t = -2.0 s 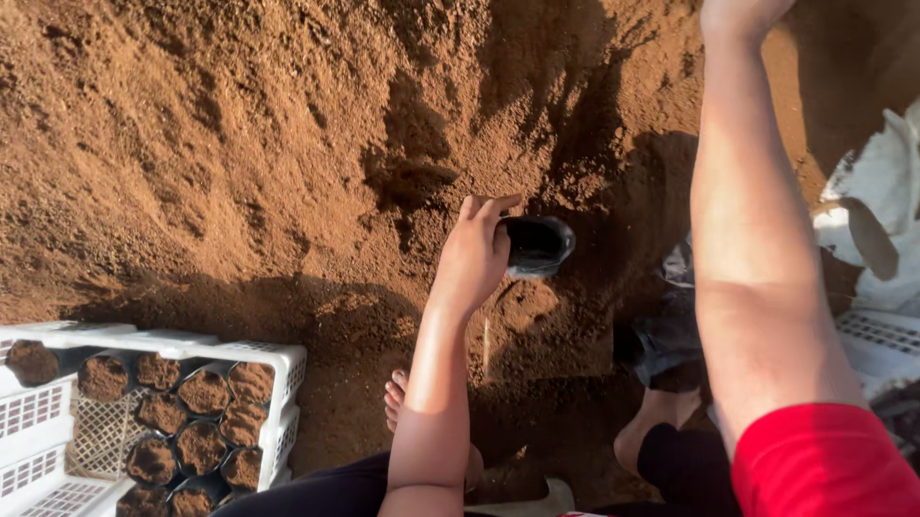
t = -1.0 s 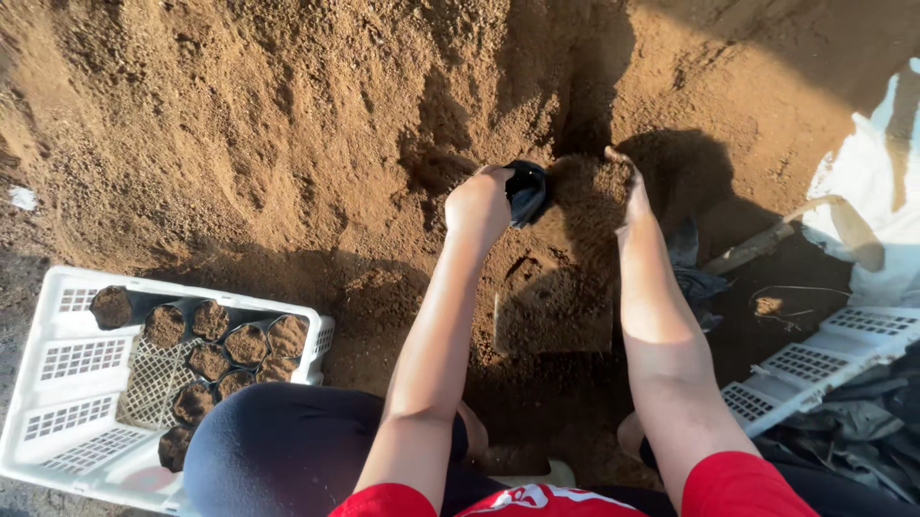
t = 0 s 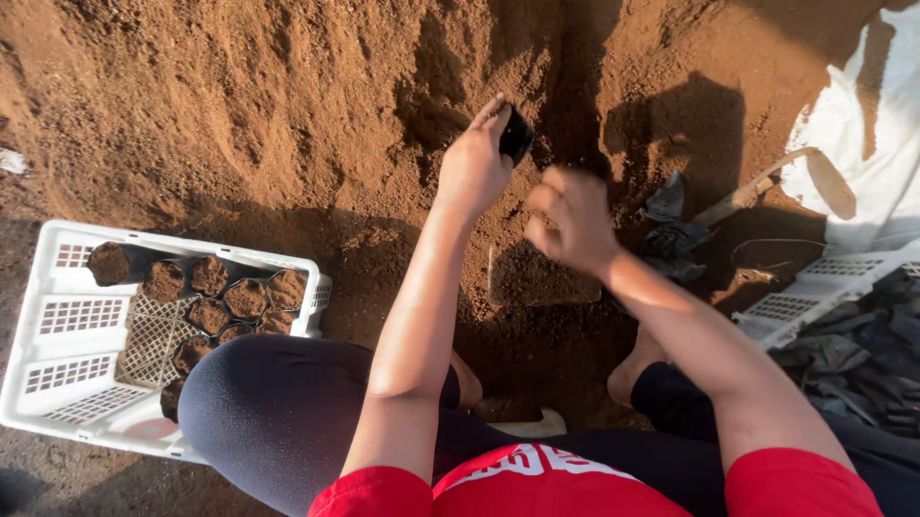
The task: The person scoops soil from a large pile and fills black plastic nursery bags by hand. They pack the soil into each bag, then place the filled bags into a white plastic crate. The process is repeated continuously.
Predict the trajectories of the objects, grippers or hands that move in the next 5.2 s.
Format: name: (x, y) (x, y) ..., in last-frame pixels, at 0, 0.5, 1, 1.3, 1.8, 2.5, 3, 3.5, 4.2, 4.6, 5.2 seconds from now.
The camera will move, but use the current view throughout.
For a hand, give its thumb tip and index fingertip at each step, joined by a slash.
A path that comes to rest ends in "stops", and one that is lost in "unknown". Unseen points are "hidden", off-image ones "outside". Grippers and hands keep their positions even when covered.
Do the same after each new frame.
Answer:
black plastic nursery bag: (513, 136) (525, 210) (527, 218) (521, 215) (517, 158) (542, 154) (548, 138) (636, 148) (546, 249) (546, 249) (543, 242)
left hand: (494, 159)/(503, 112) (506, 222)/(519, 181) (515, 222)/(519, 199) (508, 224)/(518, 205) (450, 160)/(498, 137) (440, 137)/(516, 112) (420, 158)/(497, 105) (597, 261)/(610, 238) (473, 154)/(456, 145) (560, 139)/(525, 124) (536, 233)/(553, 220)
right hand: (529, 232)/(531, 201) (539, 181)/(552, 154) (558, 139)/(546, 161) (533, 248)/(532, 240) (507, 162)/(513, 154) (537, 153)/(553, 147) (536, 144)/(538, 135) (628, 129)/(629, 138) (564, 210)/(577, 212) (590, 143)/(589, 143) (637, 160)/(598, 152)

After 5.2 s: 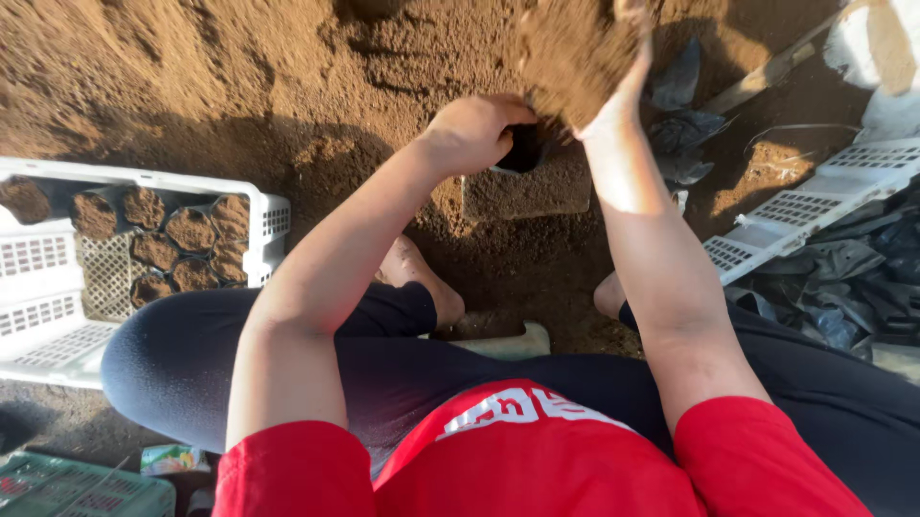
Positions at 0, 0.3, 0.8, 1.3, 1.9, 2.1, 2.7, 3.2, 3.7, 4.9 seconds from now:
left hand: (509, 137)/(532, 120) (488, 150)/(481, 153) (495, 156)/(495, 150) (495, 154)/(517, 138) (504, 155)/(535, 114) (492, 147)/(485, 126) (484, 145)/(479, 169) (515, 45)/(479, 44) (510, 172)/(523, 144) (480, 153)/(474, 140)
right hand: (640, 31)/(589, 22) (530, 60)/(515, 69) (551, 209)/(558, 183) (539, 190)/(548, 157) (517, 204)/(536, 176) (535, 145)/(558, 151) (532, 145)/(545, 156) (553, 54)/(570, 39) (620, 25)/(574, 36) (537, 130)/(543, 140)

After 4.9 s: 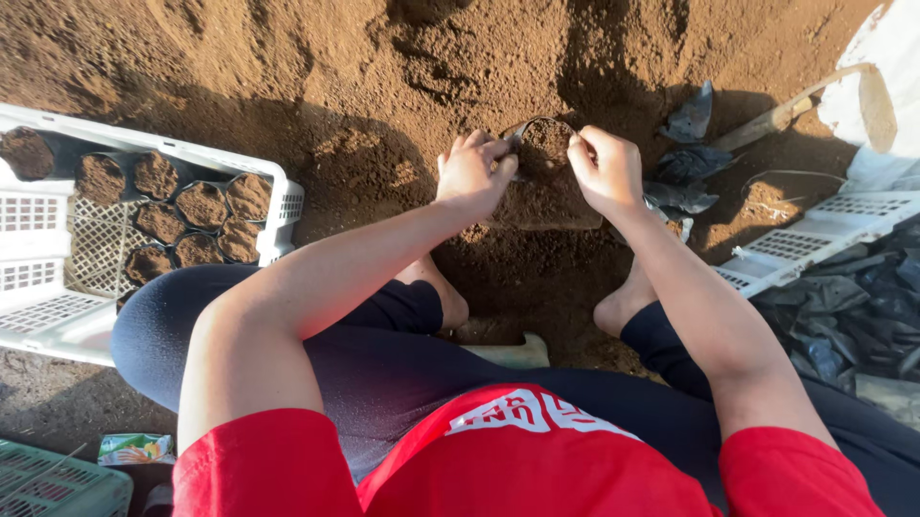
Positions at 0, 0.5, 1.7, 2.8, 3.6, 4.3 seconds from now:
black plastic nursery bag: (543, 148) (541, 153) (118, 70) (126, 274) hidden hidden
left hand: (514, 161)/(507, 148) (510, 164)/(504, 156) (207, 145)/(52, 48) (83, 281)/(118, 264) (745, 191)/(751, 171) (906, 205)/(913, 163)
right hand: (573, 144)/(577, 154) (571, 154)/(577, 164) (96, 167)/outside (140, 280)/(85, 258) (905, 134)/(916, 125) outside

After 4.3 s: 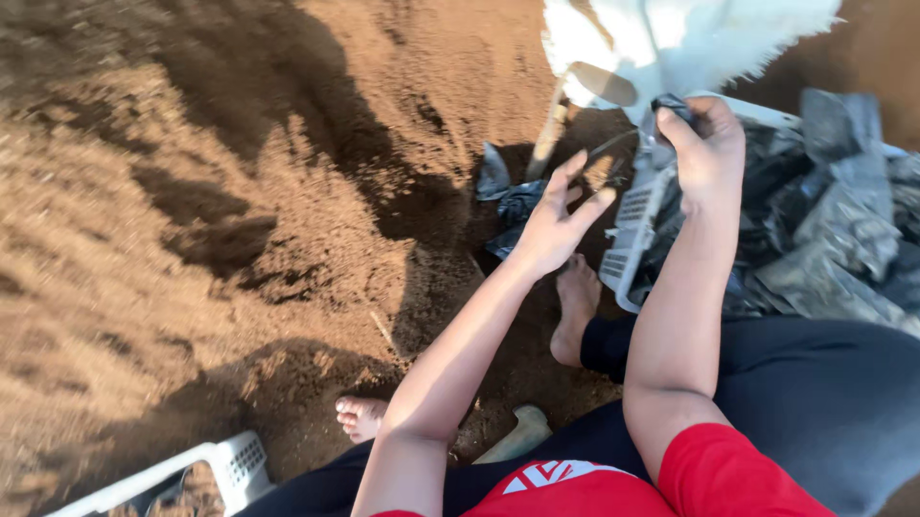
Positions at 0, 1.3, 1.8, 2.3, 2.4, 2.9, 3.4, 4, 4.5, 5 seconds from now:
black plastic nursery bag: (668, 122) (382, 226) (394, 265) (349, 259) (341, 256) (337, 253) (335, 261) (356, 251) (319, 245) (318, 261)
left hand: (598, 201)/(586, 168) (382, 245)/(347, 245) (382, 259)/(368, 284) (343, 255)/(329, 279) (335, 263)/(296, 284) (330, 263)/(310, 276) (315, 274)/(307, 304) (338, 260)/(330, 239) (299, 252)/(284, 239) (282, 269)/(292, 255)
right hand: (666, 120)/(675, 116) (410, 238)/(430, 225) (401, 249)/(422, 262) (383, 267)/(378, 262) (368, 263)/(372, 247) (353, 249)/(360, 246) (368, 252)/(383, 274) (366, 232)/(373, 214) (379, 20)/(399, 22) (378, 149)/(397, 150)

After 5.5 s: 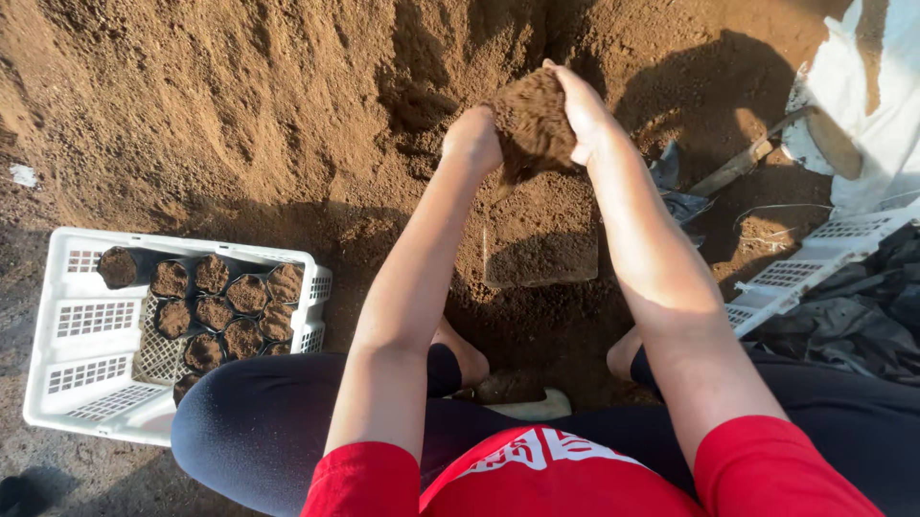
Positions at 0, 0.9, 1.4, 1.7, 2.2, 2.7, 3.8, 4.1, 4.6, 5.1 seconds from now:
black plastic nursery bag: (510, 161) (501, 137) (518, 190) (524, 201) (524, 165) (516, 121) (558, 114) (617, 153) (528, 220) (539, 214)
left hand: (489, 143)/(488, 135) (482, 149)/(491, 115) (501, 193)/(516, 159) (504, 203)/(509, 185) (476, 142)/(492, 129) (417, 127)/(491, 99) (482, 158)/(529, 131) (590, 279)/(605, 251) (468, 155)/(477, 145) (546, 110)/(514, 102)
right hand: (548, 61)/(531, 86) (524, 196)/(533, 158) (556, 110)/(551, 112) (529, 150)/(519, 162) (518, 164)/(539, 171) (509, 130)/(514, 125) (564, 105)/(571, 108) (615, 133)/(629, 122) (520, 233)/(528, 225) (561, 97)/(577, 102)

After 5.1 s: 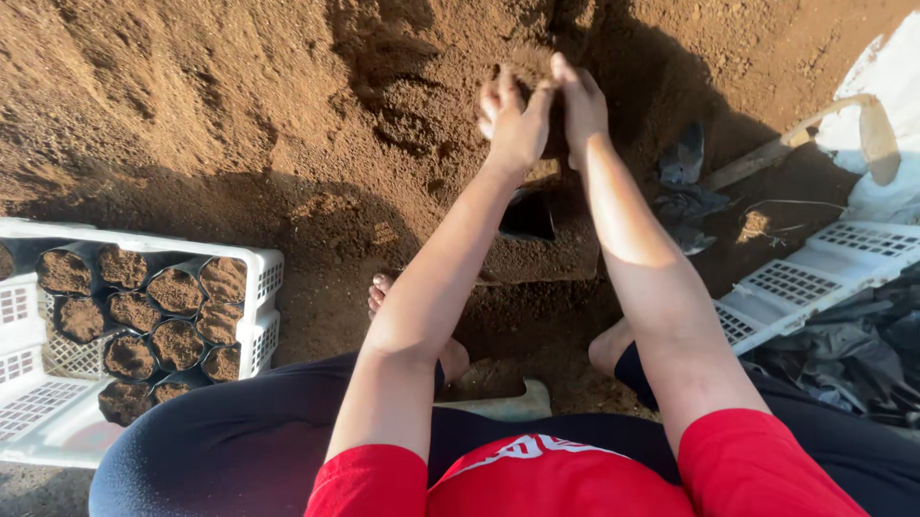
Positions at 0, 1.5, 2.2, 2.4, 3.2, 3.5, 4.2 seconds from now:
left hand: (546, 89)/(507, 69) (504, 227)/(512, 208) (504, 230)/(534, 191) (502, 232)/(535, 187) (501, 220)/(489, 216) (493, 215)/(475, 226) (496, 198)/(481, 198)
right hand: (565, 68)/(582, 70) (542, 223)/(529, 207) (550, 248)/(553, 225) (543, 254)/(553, 237) (536, 226)/(545, 233) (554, 219)/(567, 236) (537, 238)/(545, 231)

